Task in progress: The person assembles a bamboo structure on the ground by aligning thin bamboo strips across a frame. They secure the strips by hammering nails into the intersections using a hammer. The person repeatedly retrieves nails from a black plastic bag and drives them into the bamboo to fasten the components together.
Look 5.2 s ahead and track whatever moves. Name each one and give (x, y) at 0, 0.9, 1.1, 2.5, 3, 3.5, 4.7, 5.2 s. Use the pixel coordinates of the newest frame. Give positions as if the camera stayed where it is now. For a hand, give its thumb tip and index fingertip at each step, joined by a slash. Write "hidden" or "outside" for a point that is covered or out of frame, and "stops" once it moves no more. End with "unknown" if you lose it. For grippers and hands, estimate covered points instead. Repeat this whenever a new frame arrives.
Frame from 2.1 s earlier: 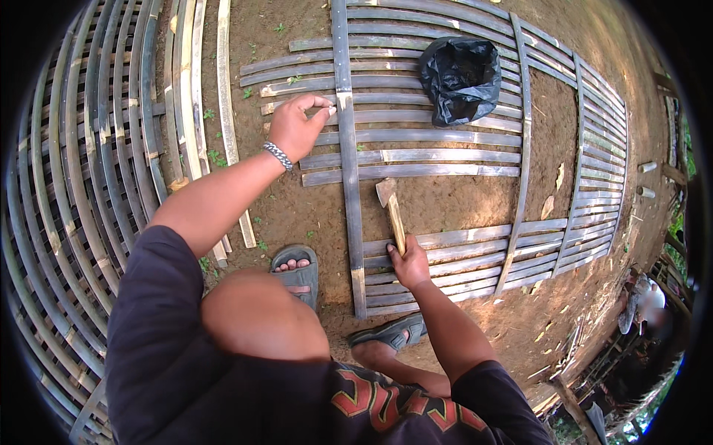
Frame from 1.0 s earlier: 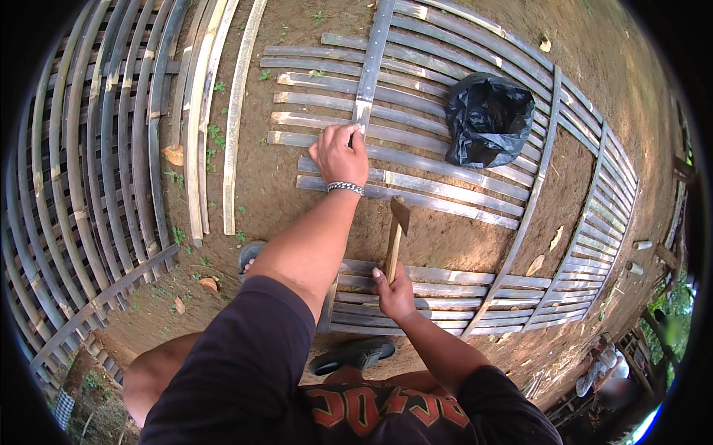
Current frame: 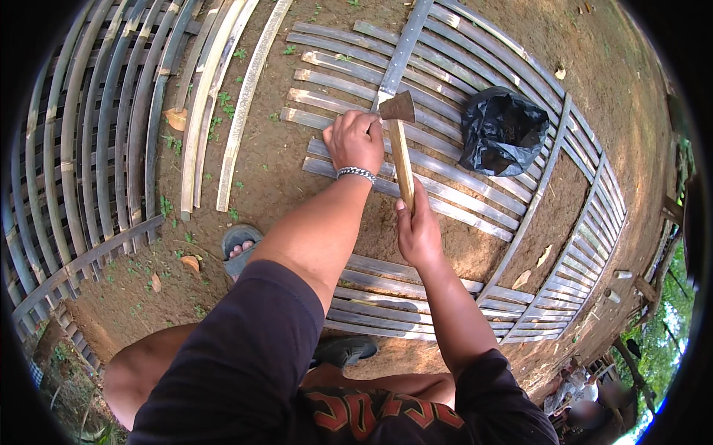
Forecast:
hatchet with wooden handle: (400, 148) (414, 145) (400, 146) (416, 152) (406, 152) (429, 153) (414, 145) (451, 168)
left hand: (377, 122)/(376, 120) (376, 121)/(376, 121) (376, 123)/(375, 123) (367, 130)/(348, 104) (364, 131)/(340, 105) stops
right hand: (401, 203)/(415, 174) (408, 198)/(420, 171) (404, 199)/(414, 172) (404, 206)/(419, 180) (405, 207)/(417, 177) (413, 202)/(427, 173) (408, 193)/(420, 168) (412, 204)/(429, 183)

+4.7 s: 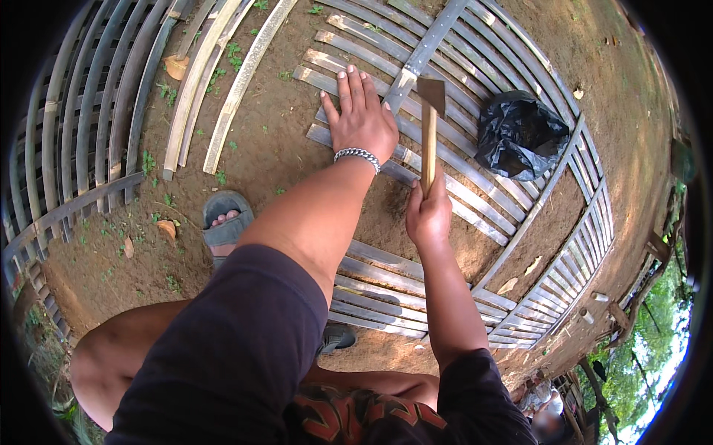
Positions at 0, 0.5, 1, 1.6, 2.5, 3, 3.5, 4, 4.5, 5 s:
hatchet with wooden handle: (429, 131) (463, 161) (431, 123) (437, 128) (419, 119) (463, 197) (453, 243) (440, 231) (438, 229) (448, 237)
left hand: (383, 102)/(361, 70) (382, 106)/(361, 73) (380, 108)/(359, 75) (380, 109)/(358, 77) (375, 104)/(355, 73) (373, 104)/(352, 74) (392, 105)/(377, 71) (505, 100)/(499, 95) (496, 87)/(495, 81) (481, 75)/(474, 62)
right hand: (415, 180)/(432, 156) (417, 192)/(438, 173) (414, 176)/(427, 160) (418, 176)/(431, 167) (412, 173)/(422, 163) (429, 230)/(435, 228) (413, 257)/(415, 257) (404, 251)/(405, 255) (404, 251)/(407, 252) (410, 254)/(411, 259)

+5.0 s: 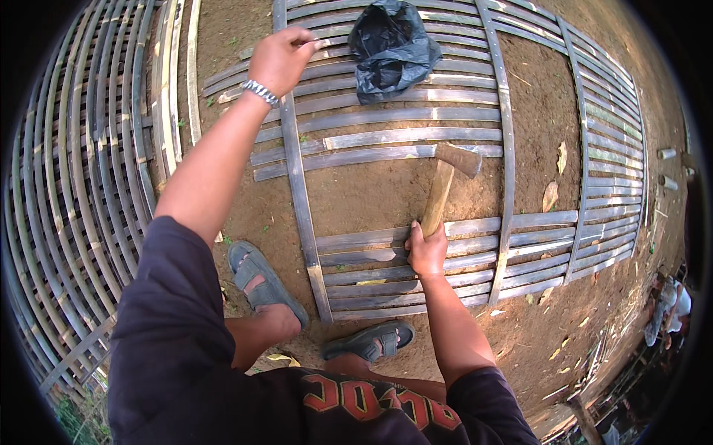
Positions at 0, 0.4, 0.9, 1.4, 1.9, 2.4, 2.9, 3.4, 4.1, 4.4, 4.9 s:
hatchet with wooden handle: (442, 185) (449, 184) (438, 183) (357, 154) (332, 137) (333, 133) (346, 123) (365, 149) (326, 139) (331, 138) (343, 116)
small metal nail: (320, 41) (290, 127) (301, 127) (303, 128) (302, 127) (304, 128) (302, 126) (299, 127) hidden hidden hidden
left hand: (317, 44)/(309, 40) (288, 132)/(283, 130) (299, 134)/(297, 129) (300, 132)/(299, 131) (300, 131)/(300, 131) (301, 131)/(301, 132) (303, 132)/(294, 129) (304, 139)/(286, 125) (298, 145)/(280, 130) unknown
right hand: (414, 222)/(422, 227) (418, 222)/(425, 224) (413, 226)/(422, 228) (357, 205)/(367, 197) (357, 180)/(354, 152) (361, 175)/(355, 149) (361, 174)/(364, 147) (366, 199)/(373, 188) (353, 177)/(351, 151) (359, 175)/(356, 149) (357, 172)/(356, 145)

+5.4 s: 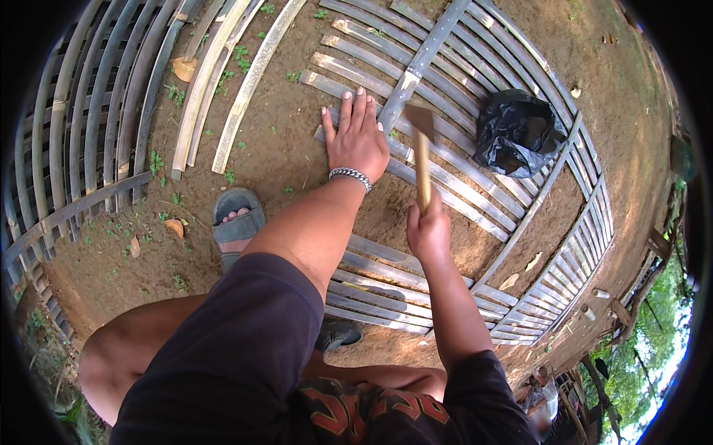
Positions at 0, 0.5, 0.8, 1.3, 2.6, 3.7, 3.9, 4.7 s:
hatchet with wooden handle: (422, 154) (436, 149) (432, 146) (451, 167) (453, 232) (450, 228) (449, 227) (437, 222)
left hand: (375, 128)/(366, 99) (374, 128)/(365, 98) (374, 127)/(364, 97) (375, 128)/(365, 98) (335, 121)/(320, 103) (337, 135)/(328, 117) (465, 128)/(466, 117) (503, 109)/(496, 102)
right hand: (416, 201)/(429, 180) (412, 199)/(424, 182) (414, 194)/(424, 181) (410, 196)/(422, 182) (414, 246)/(416, 249) (411, 244)/(413, 247) (411, 245)/(412, 247) (405, 242)/(407, 243)

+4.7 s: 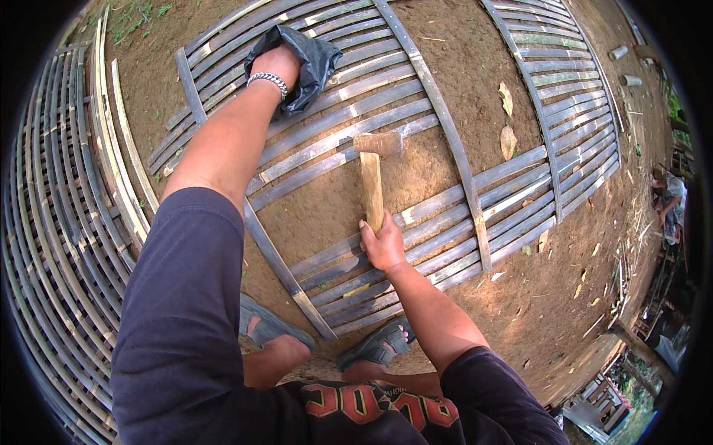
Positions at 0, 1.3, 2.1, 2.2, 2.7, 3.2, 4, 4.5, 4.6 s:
hatchet with wooden handle: (372, 178) (385, 170) (385, 169) (385, 167) (370, 170) (305, 187) (277, 183) (276, 188) (276, 178)
small metal nail: hidden (204, 177) (249, 189) stops
left hand: (291, 59)/(288, 60) (205, 178)/(201, 173) (251, 194)/(247, 191) stops
right hand: (361, 222)/(370, 218) (368, 220)/(376, 215) (374, 218)/(382, 212) (374, 218)/(382, 212) (370, 219)/(379, 217) (328, 227)/(329, 207) (311, 214)/(304, 191) stops

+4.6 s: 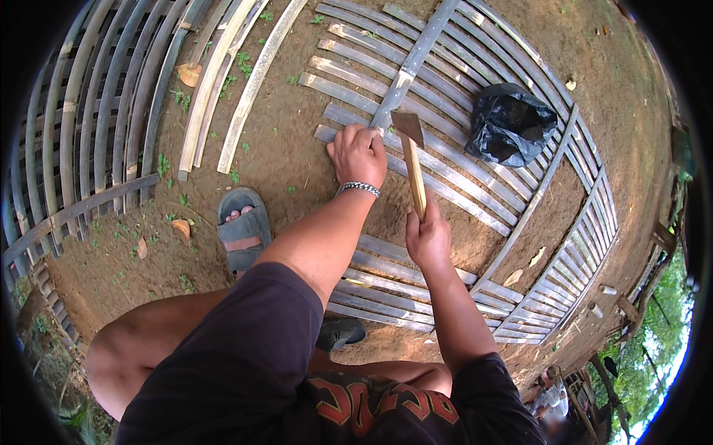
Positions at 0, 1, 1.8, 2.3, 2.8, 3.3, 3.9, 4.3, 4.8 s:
hatchet with wooden handle: (412, 159) (411, 180) (404, 164) (437, 160) (457, 197) (454, 214) stops
left hand: (377, 136)/(376, 134) (350, 132)/(330, 114) (353, 135)/(333, 113) (352, 135)/(331, 114) (353, 135)/(332, 113) (352, 132)/(329, 112) (509, 108)/(505, 103) (500, 104)/(497, 92) (505, 94)/(504, 89)
right hand: (412, 210)/(421, 187) (405, 223)/(417, 200) (404, 212)/(413, 193) (408, 204)/(415, 188) (408, 209)/(415, 196) (416, 240)/(420, 240) (415, 236)/(418, 239) stops

